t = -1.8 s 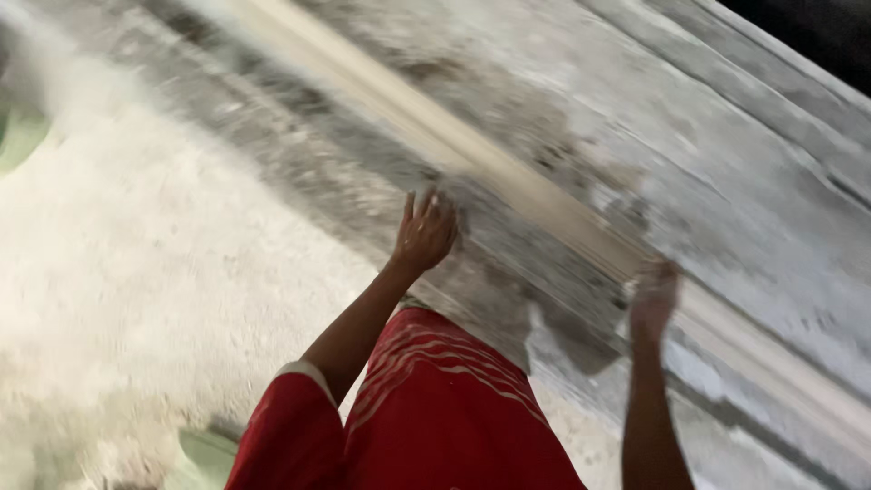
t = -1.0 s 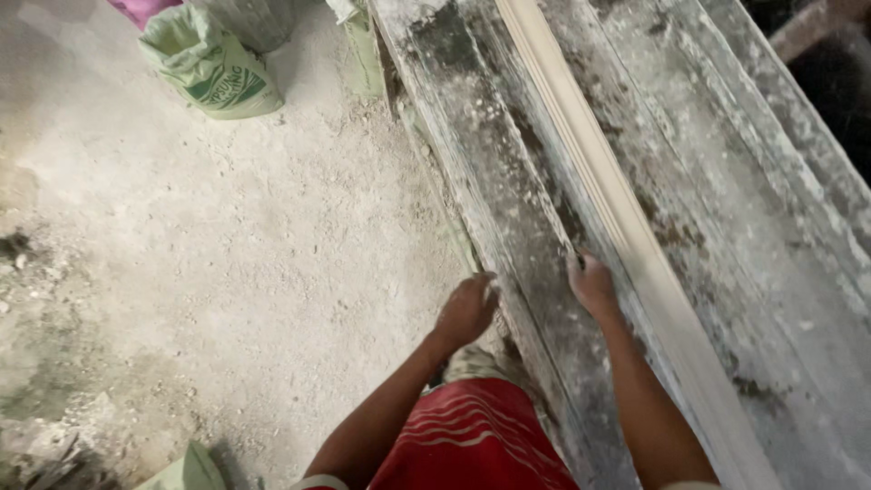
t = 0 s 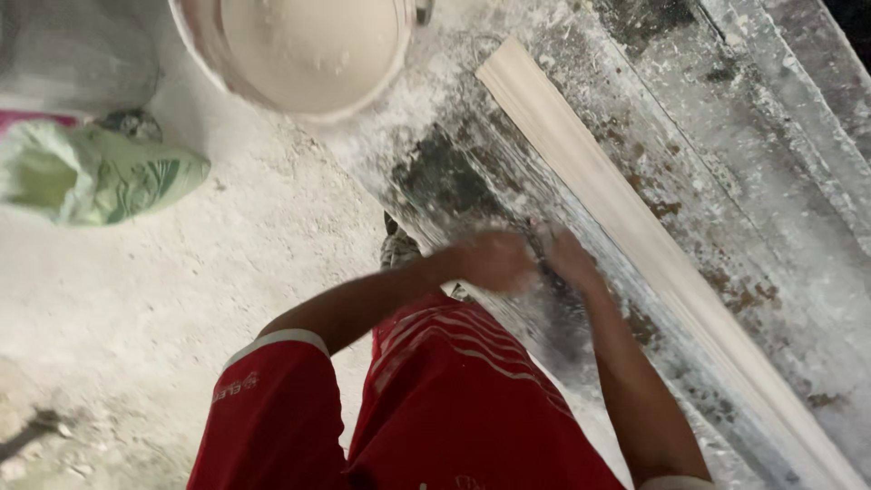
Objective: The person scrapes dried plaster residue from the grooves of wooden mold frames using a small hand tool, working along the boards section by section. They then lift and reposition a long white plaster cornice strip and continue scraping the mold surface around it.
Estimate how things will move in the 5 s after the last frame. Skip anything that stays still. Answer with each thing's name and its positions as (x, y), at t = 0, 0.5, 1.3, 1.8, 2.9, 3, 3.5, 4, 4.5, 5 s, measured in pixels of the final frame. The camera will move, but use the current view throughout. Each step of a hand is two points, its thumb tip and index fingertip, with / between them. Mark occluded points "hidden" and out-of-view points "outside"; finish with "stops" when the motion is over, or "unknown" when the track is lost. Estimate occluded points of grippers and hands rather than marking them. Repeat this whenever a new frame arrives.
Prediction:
small hand scraper: (536, 234) (524, 238) (441, 164) (456, 155) (452, 152) (454, 153) (463, 147) stops
left hand: (524, 285)/(508, 280) (504, 277)/(506, 266) (418, 199)/(403, 172) (505, 329)/(506, 324) (409, 195)/(402, 180) (401, 202)/(394, 192) (431, 195)/(417, 187) (460, 192)/(425, 193) (415, 182)/(415, 192) (413, 185)/(397, 191)
right hand: (538, 223)/(542, 236) (532, 225)/(527, 252) (447, 160)/(449, 160) (467, 141)/(464, 162) (453, 151)/(464, 163) (455, 154)/(467, 163) (461, 150)/(483, 144) (459, 152)/(479, 148) (456, 147)/(463, 134) (455, 145)/(462, 140)

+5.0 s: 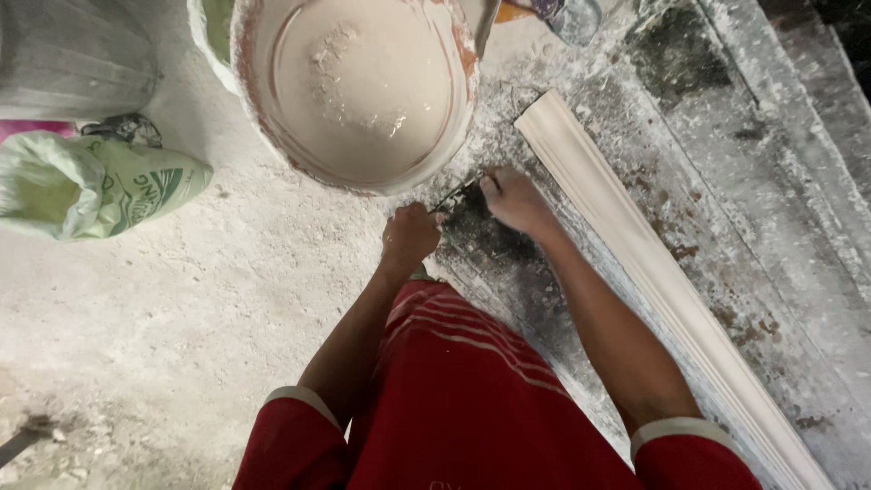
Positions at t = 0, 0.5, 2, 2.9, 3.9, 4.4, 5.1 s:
small hand scraper: (487, 178) (485, 192) (572, 284) hidden hidden hidden (679, 439)
left hand: (439, 215)/(422, 219) (439, 217)/(421, 216) (421, 224)/(407, 227) (566, 329)/(566, 314) (559, 327)/(571, 306) (561, 325)/(568, 305) (625, 381)/(640, 360)
right hand: (485, 181)/(489, 172) (485, 196)/(490, 182) (583, 292)/(580, 287) (578, 329)/(574, 337) (606, 364)/(612, 368) (630, 386)/(626, 384) (685, 442)/(678, 442)

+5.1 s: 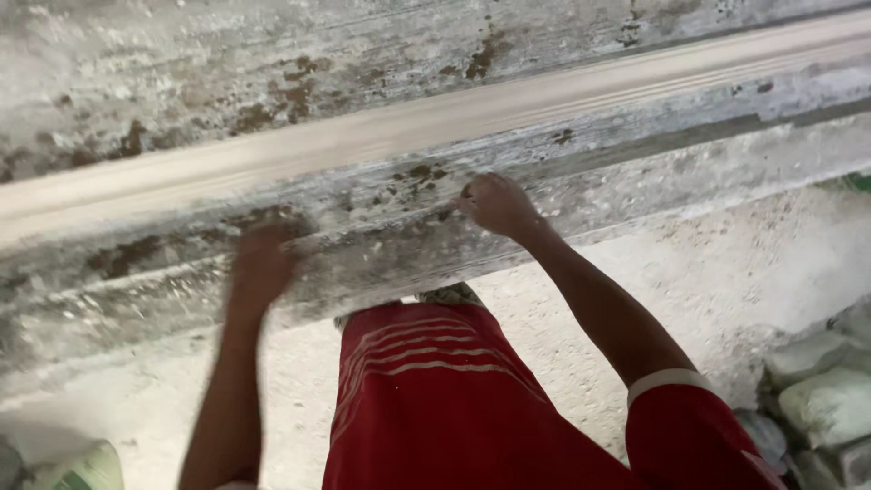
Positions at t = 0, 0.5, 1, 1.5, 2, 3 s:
long grey plaster-stained mold: (476, 238) (476, 238) (472, 238) (478, 238) (474, 242) (483, 121)
small hand scraper: (457, 206) (456, 206) (449, 211) (611, 186) (605, 187) (688, 87)
left hand: (312, 246)/(295, 218) (389, 224)/(378, 219) (389, 223)/(380, 224) (388, 225)/(375, 230) (370, 227)/(349, 236) (323, 105)/(281, 115)
right hand: (453, 204)/(469, 205) (456, 201)/(469, 199) (462, 201)/(472, 202) (626, 168)/(626, 167) (618, 169)/(622, 177) (741, 34)/(730, 41)

